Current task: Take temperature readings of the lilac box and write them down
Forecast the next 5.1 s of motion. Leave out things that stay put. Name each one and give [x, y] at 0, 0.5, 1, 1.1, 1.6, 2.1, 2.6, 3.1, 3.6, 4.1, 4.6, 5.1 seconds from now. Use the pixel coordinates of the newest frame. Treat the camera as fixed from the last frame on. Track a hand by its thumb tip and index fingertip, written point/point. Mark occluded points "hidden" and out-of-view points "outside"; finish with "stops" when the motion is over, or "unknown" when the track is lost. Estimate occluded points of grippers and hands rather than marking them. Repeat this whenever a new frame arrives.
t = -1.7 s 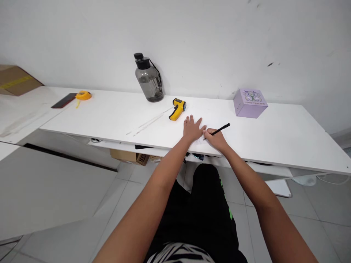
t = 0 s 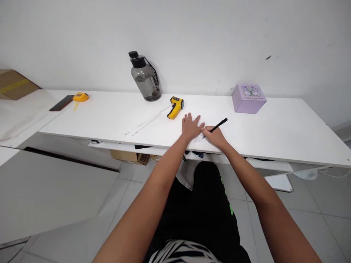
black pen: [216, 127] [217, 127] [219, 130] [218, 130] [218, 131] [217, 131] [216, 132] [210, 132] [212, 127] [205, 130] stops
yellow infrared thermometer: [176, 107] [176, 107] [176, 107] [176, 107] [176, 107] [176, 107] [176, 107] [176, 107] [176, 107] [176, 107] [177, 105] [186, 97]
right hand: [202, 129]/[205, 136] [203, 127]/[206, 135] [204, 124]/[201, 130] [204, 123]/[201, 130] [204, 123]/[203, 130] [204, 123]/[204, 130] [205, 126]/[205, 124] [203, 127]/[204, 123] [214, 124]/[215, 116] [214, 125]/[214, 118] [233, 107]/[251, 96] [234, 106]/[249, 98]

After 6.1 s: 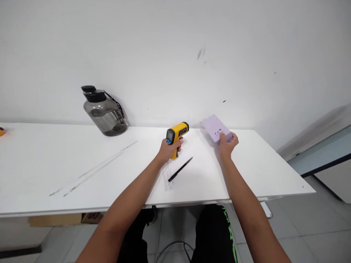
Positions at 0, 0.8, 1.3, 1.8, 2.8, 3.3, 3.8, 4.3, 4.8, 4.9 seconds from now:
yellow infrared thermometer: [177, 137] [183, 139] stops
lilac box: [216, 129] [204, 131] [201, 132] stops
left hand: [184, 141]/[182, 140] [188, 146]/[183, 146] [189, 147]/[185, 145] stops
right hand: [222, 133]/[229, 133] [219, 136]/[212, 133] [218, 135]/[210, 133] [216, 136]/[207, 135] stops

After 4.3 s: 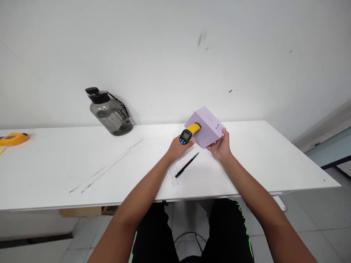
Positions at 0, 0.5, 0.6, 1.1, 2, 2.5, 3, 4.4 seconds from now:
yellow infrared thermometer: [189, 134] [189, 134] [189, 134] [189, 134] [189, 135] [189, 134] [189, 134] [175, 134]
lilac box: [206, 127] [206, 127] [206, 128] [205, 127] [205, 127] [205, 127] [205, 127] [224, 128]
left hand: [195, 141]/[191, 138] [194, 141]/[191, 139] [195, 141]/[191, 140] [195, 141]/[191, 139] [195, 141]/[191, 141] [195, 141]/[191, 139] [195, 141]/[191, 137] [179, 142]/[168, 134]
right hand: [223, 128]/[214, 129] [223, 128]/[214, 128] [223, 128]/[214, 128] [223, 128]/[214, 128] [223, 128]/[215, 128] [223, 128]/[215, 128] [223, 128]/[215, 128] [218, 134]/[228, 126]

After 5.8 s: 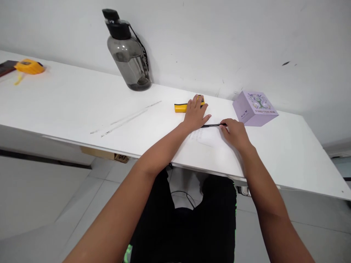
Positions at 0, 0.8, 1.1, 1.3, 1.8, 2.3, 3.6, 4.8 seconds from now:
black pen: [214, 125] [240, 140] [228, 132] [224, 133] [222, 135] stops
left hand: [212, 115]/[209, 106] [214, 132]/[218, 126] [211, 132]/[216, 119] [214, 128]/[215, 120] stops
right hand: [221, 127]/[219, 126] [219, 128]/[212, 131] [209, 127]/[208, 138] [206, 129]/[207, 139] stops

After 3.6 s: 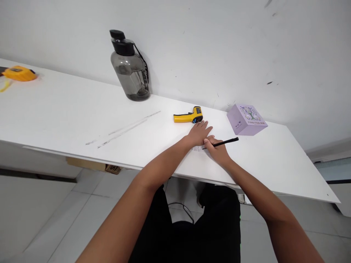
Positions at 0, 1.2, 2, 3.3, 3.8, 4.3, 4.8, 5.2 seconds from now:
black pen: [221, 143] [221, 143] [229, 140] stops
yellow infrared thermometer: [190, 116] [190, 116] [198, 114] [195, 115] [228, 119] [224, 120] [223, 118] [221, 119]
lilac box: [247, 120] [247, 120] [247, 120] [253, 112] [238, 112] [235, 112] stops
left hand: [213, 136]/[211, 128] [213, 136]/[211, 129] [194, 123]/[195, 114] [196, 120]/[188, 115] [225, 131]/[222, 123] [224, 130]/[221, 122] stops
right hand: [205, 140]/[207, 148] [205, 141]/[208, 149] [222, 132]/[219, 126] [265, 121]/[256, 118] [256, 120]/[238, 116] [252, 119]/[235, 116] [245, 120]/[234, 116] [245, 120]/[234, 116]

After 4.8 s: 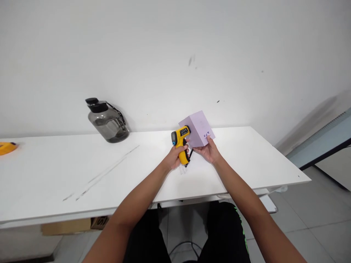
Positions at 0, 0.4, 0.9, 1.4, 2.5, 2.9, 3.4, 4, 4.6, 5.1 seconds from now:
black pen: [190, 156] [190, 156] [190, 156] [190, 156] [190, 156] [190, 156] [190, 156] [187, 157] [186, 148] [192, 159]
yellow infrared thermometer: [181, 140] [180, 141] [180, 141] [180, 141] [177, 139] [174, 135] [166, 142] [164, 145] stops
lilac box: [197, 129] [197, 129] [197, 129] [196, 130] [198, 129] [206, 126] [214, 130] stops
left hand: [188, 147]/[188, 140] [188, 146]/[187, 141] [188, 146]/[187, 142] [187, 146]/[187, 143] [184, 142]/[185, 138] [178, 142]/[170, 136] [173, 146]/[164, 144] [187, 155]/[188, 150] [185, 150]/[186, 149] [184, 151]/[186, 150]
right hand: [206, 134]/[200, 133] [206, 135]/[200, 133] [205, 135]/[199, 133] [205, 136]/[199, 133] [206, 135]/[203, 132] [204, 138]/[218, 128] [208, 138]/[222, 129] [193, 151]/[190, 153] [199, 149]/[196, 149] [183, 155]/[184, 163]

